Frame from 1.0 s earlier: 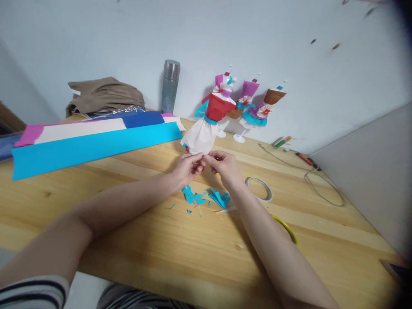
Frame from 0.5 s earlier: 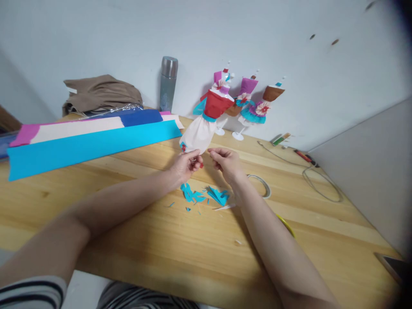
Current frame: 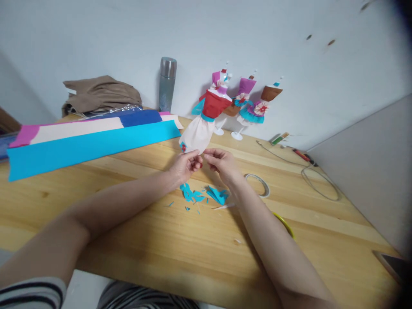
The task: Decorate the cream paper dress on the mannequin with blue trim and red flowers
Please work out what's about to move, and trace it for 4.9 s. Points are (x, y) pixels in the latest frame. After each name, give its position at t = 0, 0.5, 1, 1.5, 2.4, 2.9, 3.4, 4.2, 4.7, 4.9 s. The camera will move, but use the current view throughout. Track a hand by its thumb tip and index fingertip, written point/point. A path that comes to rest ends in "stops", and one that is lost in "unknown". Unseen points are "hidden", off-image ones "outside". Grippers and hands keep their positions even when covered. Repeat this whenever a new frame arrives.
small blue paper cutout: (195, 196) (195, 196) (195, 196) (195, 196) (195, 196) (193, 196) (190, 196) (196, 191) (198, 189) (194, 179)
left hand: (200, 151)/(200, 155) (200, 151)/(201, 156) (199, 153)/(201, 158) (198, 152)/(199, 156) (203, 157)/(208, 161) (183, 153)/(196, 163) (182, 191)/(187, 189) (197, 181)/(199, 178) (181, 182)/(190, 177) (191, 184)/(191, 184)
right hand: (202, 156)/(203, 153) (199, 153)/(204, 154) (199, 153)/(204, 155) (202, 152)/(204, 155) (211, 186)/(210, 191) (187, 194)/(194, 202) (202, 194)/(200, 198) (196, 194)/(204, 191) (197, 189)/(205, 187) (194, 181)/(200, 179)

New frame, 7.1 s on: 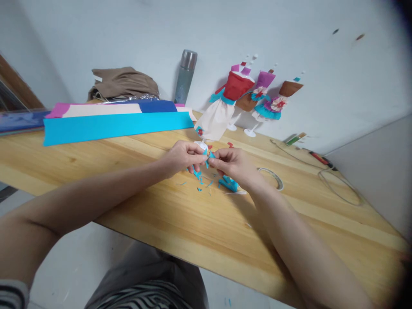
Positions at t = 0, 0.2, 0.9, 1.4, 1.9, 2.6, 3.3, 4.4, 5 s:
small blue paper cutout: (209, 155) (207, 160) (205, 161) (203, 163) (202, 160) (202, 159) (206, 155) (221, 137) (216, 136)
left hand: (208, 160)/(206, 160) (208, 159)/(207, 160) (204, 153)/(204, 158) (206, 158)/(203, 160) (203, 152)/(199, 155) (203, 152)/(199, 155) (199, 150)/(199, 152) (216, 143)/(216, 140) (215, 144)/(216, 145)
right hand: (203, 160)/(217, 169) (201, 164)/(218, 170) (201, 167)/(216, 172) (198, 170)/(212, 175) (201, 163)/(209, 168) (198, 164)/(207, 168) (203, 158)/(213, 165) (220, 140)/(225, 146) (213, 139)/(218, 145)

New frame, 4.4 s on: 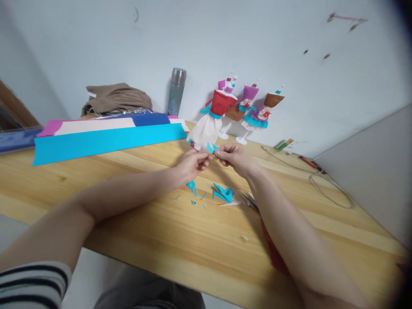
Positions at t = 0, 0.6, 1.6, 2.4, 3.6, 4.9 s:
left hand: (208, 155)/(207, 152) (207, 156)/(208, 157) (208, 155)/(208, 157) (211, 159)/(210, 161) (209, 160)/(206, 164) (216, 158)/(213, 165)

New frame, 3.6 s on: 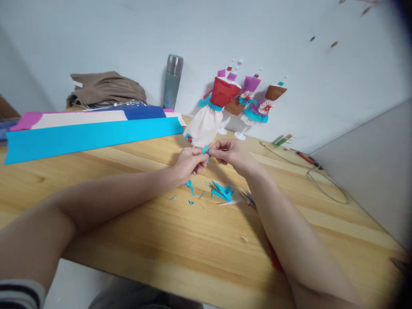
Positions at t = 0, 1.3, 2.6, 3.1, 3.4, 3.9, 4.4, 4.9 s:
red and yellow handled scissors: (252, 202) (252, 202) (252, 202) (252, 202) (267, 212) (325, 175) (293, 147) (290, 143)
small blue paper cutout: (205, 150) (212, 148) (218, 149) (223, 148) (237, 144) (258, 129) (257, 117) (269, 120)
left hand: (207, 156)/(204, 161) (214, 155)/(212, 162) (222, 155)/(214, 157) (230, 150)/(219, 153) (251, 146)/(231, 153) (266, 128)/(254, 137) (265, 114)/(260, 122) (277, 117)/(270, 128)
right hand: (205, 152)/(212, 155) (215, 148)/(219, 154) (228, 136)/(234, 151) (275, 210)/(269, 205) (271, 221)/(262, 202) (319, 184)/(298, 172) (303, 165)/(268, 150) (289, 160)/(257, 145)

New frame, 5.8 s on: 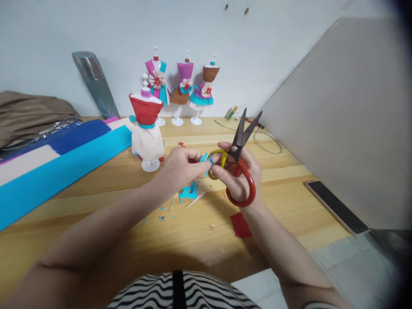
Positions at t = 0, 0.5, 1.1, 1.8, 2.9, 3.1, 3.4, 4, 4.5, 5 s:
red and yellow handled scissors: (236, 159) (234, 156) (228, 158) (227, 160) (227, 160) (227, 160) (230, 160) (226, 173) stops
small blue paper cutout: (207, 160) (209, 161) (207, 167) (207, 168) (204, 168) (205, 165) (205, 164) (200, 157) stops
left hand: (216, 166)/(205, 173) (213, 166)/(204, 174) (214, 173)/(202, 179) (216, 167)/(205, 175) (208, 142)/(203, 168) (214, 173)/(203, 174) (206, 174)/(203, 172) (204, 169)/(202, 166) stops
right hand: (210, 166)/(219, 146) (213, 163)/(215, 147) (210, 164)/(212, 150) (210, 166)/(213, 154) (208, 167)/(211, 153) (209, 167)/(212, 153) (216, 167)/(215, 152) (214, 180)/(209, 164) stops

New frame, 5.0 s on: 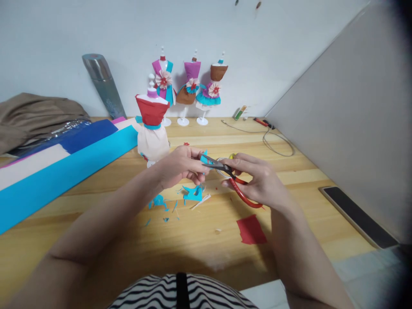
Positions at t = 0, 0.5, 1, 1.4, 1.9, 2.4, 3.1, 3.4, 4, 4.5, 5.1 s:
red and yellow handled scissors: (234, 174) (234, 174) (236, 174) (245, 163) (241, 166) (232, 199) (227, 189) (228, 187) (201, 225) stops
small blue paper cutout: (207, 159) (206, 157) (207, 156) (208, 155) (210, 154) (204, 162) (172, 185) (162, 192) (154, 201) (156, 200) (157, 200)
left hand: (210, 173)/(209, 169) (210, 172)/(207, 168) (210, 171)/(207, 168) (211, 167)/(206, 165) (205, 161)/(211, 160) (192, 158)/(202, 163) (156, 181)/(164, 185) (146, 189)/(159, 191) (134, 198)/(153, 202) (137, 196)/(157, 201) (139, 196)/(160, 201)
right hand: (220, 181)/(215, 167) (222, 178)/(215, 164) (222, 177)/(215, 165) (231, 170)/(230, 157) (234, 176)/(230, 165) (225, 171)/(220, 173) (234, 194)/(225, 182) (234, 195)/(227, 176) (198, 248)/(195, 231) (194, 239)/(191, 228) (195, 238)/(192, 230)

